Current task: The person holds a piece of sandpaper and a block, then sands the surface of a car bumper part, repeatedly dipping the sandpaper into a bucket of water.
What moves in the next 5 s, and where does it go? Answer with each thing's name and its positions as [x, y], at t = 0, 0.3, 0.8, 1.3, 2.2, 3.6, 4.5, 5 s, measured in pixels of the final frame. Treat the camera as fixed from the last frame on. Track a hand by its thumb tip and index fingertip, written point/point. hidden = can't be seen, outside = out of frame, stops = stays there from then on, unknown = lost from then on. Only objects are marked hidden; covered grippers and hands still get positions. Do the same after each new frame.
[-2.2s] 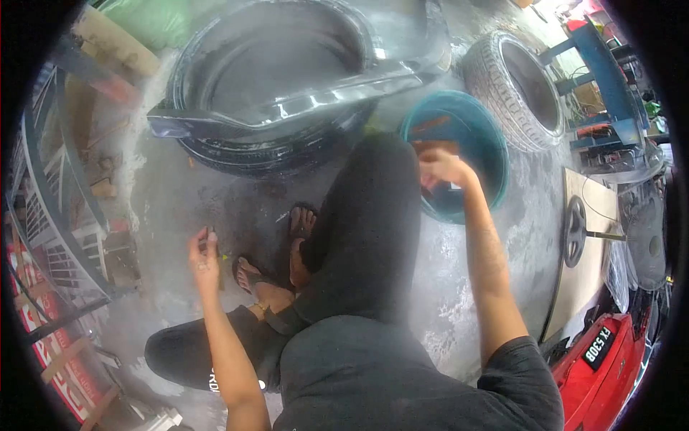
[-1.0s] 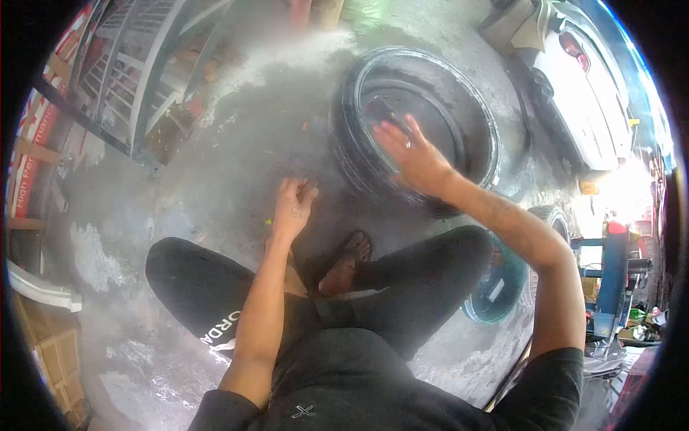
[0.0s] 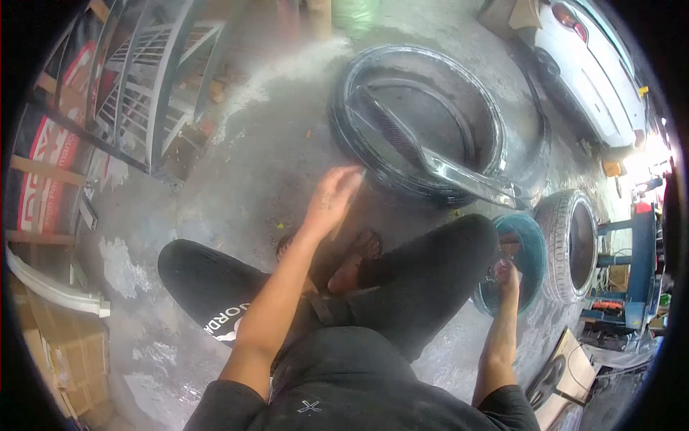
sanding block wrapped in sandpaper: [347, 199] [430, 154] [303, 169] [344, 116] [345, 118] [348, 108] [355, 124] [347, 105]
left hand: [357, 177]/[357, 170] [430, 133]/[436, 135] [299, 137]/[309, 141] [346, 118]/[337, 111] [346, 115]/[334, 107] [357, 113]/[350, 107] [359, 123]/[351, 117] [352, 100]/[344, 94]
right hand: [507, 259]/[502, 261] [519, 168]/[500, 166] [385, 164]/[397, 135] [386, 168]/[389, 148] [373, 165]/[384, 145] [377, 160]/[385, 146] [380, 155]/[388, 142] [376, 160]/[386, 147]

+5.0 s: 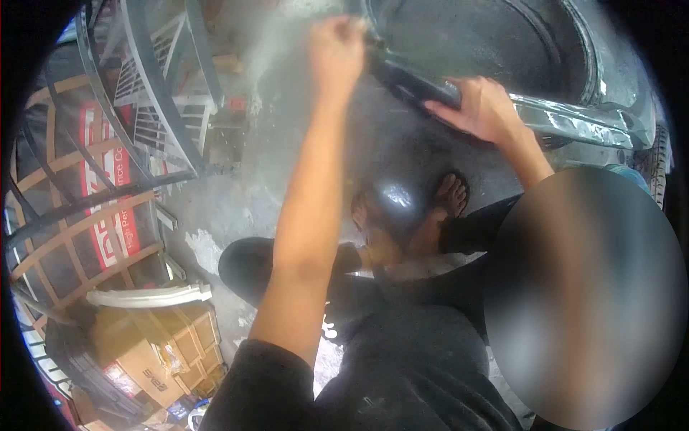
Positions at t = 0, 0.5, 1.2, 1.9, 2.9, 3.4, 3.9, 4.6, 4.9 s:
long dark car bumper part: [560, 119] [554, 115] [580, 126] [586, 126] [571, 127] [565, 120] [559, 119] [589, 144] [572, 133]
sanding block wrapped in sandpaper: [363, 34] [387, 53] [369, 39] [384, 75] [375, 40] [376, 45] [367, 34] [396, 64] [364, 65]
left hand: [367, 26]/[353, 21] [392, 51]/[379, 46] [379, 39]/[371, 35] [393, 51]/[380, 47] [381, 41]/[363, 40] [382, 41]/[366, 36] [375, 31]/[356, 25] [408, 63]/[392, 50] [376, 64]/[360, 53]
right hand: [432, 103]/[442, 78] [433, 102]/[440, 74] [435, 115]/[450, 95] [438, 115]/[447, 95] [433, 109]/[445, 87] [434, 103]/[444, 84] [432, 103]/[441, 80] [448, 115]/[459, 78] [442, 104]/[451, 79]

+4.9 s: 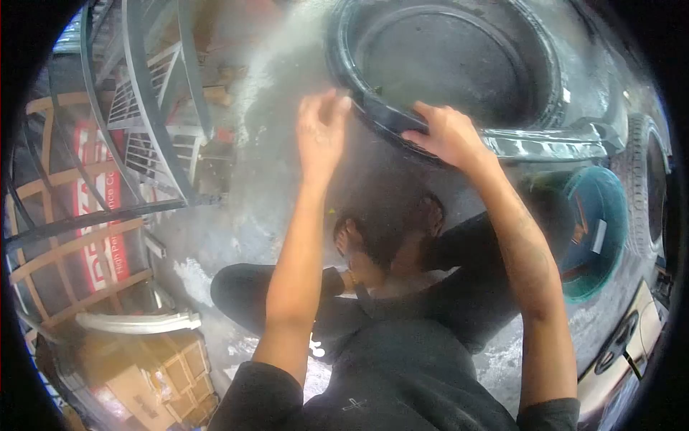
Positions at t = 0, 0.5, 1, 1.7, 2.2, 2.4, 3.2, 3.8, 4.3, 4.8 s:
sanding block wrapped in sandpaper: [338, 103] [372, 92] [369, 97] [368, 100] [369, 105] [363, 99] [372, 108] [378, 90] [352, 77] [368, 87]
left hand: [349, 102]/[335, 93] [381, 96]/[369, 87] [378, 98]/[362, 87] [381, 104]/[365, 93] [375, 101]/[359, 92] [374, 98]/[359, 89] [379, 104]/[363, 94] [386, 90]/[374, 83] [365, 75]/[346, 70] [376, 88]/[358, 78]

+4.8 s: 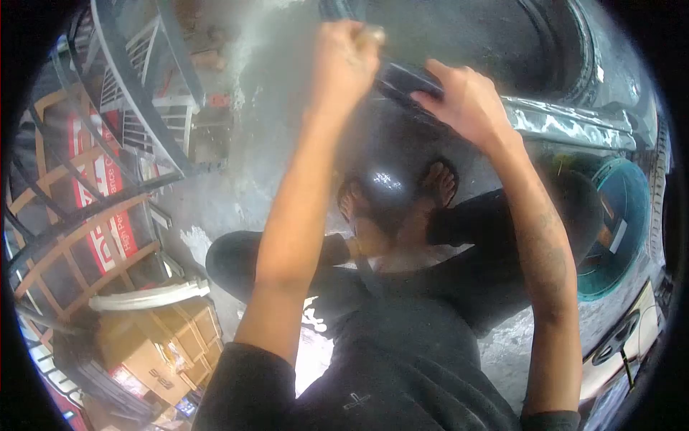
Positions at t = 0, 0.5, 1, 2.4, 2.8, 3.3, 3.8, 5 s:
long dark car bumper part: [554, 122] [544, 111] [546, 112] [554, 123] stops
sanding block wrapped in sandpaper: [369, 38] [391, 129] [381, 65] [383, 44] [412, 66] [392, 47] [379, 35] [397, 56]
left hand: [379, 39]/[356, 28] [385, 128]/[389, 79] [383, 65]/[365, 47] [397, 52]/[382, 44] [413, 58]/[394, 47] [408, 55]/[386, 41] [398, 42]/[381, 34] [398, 50]/[382, 43]

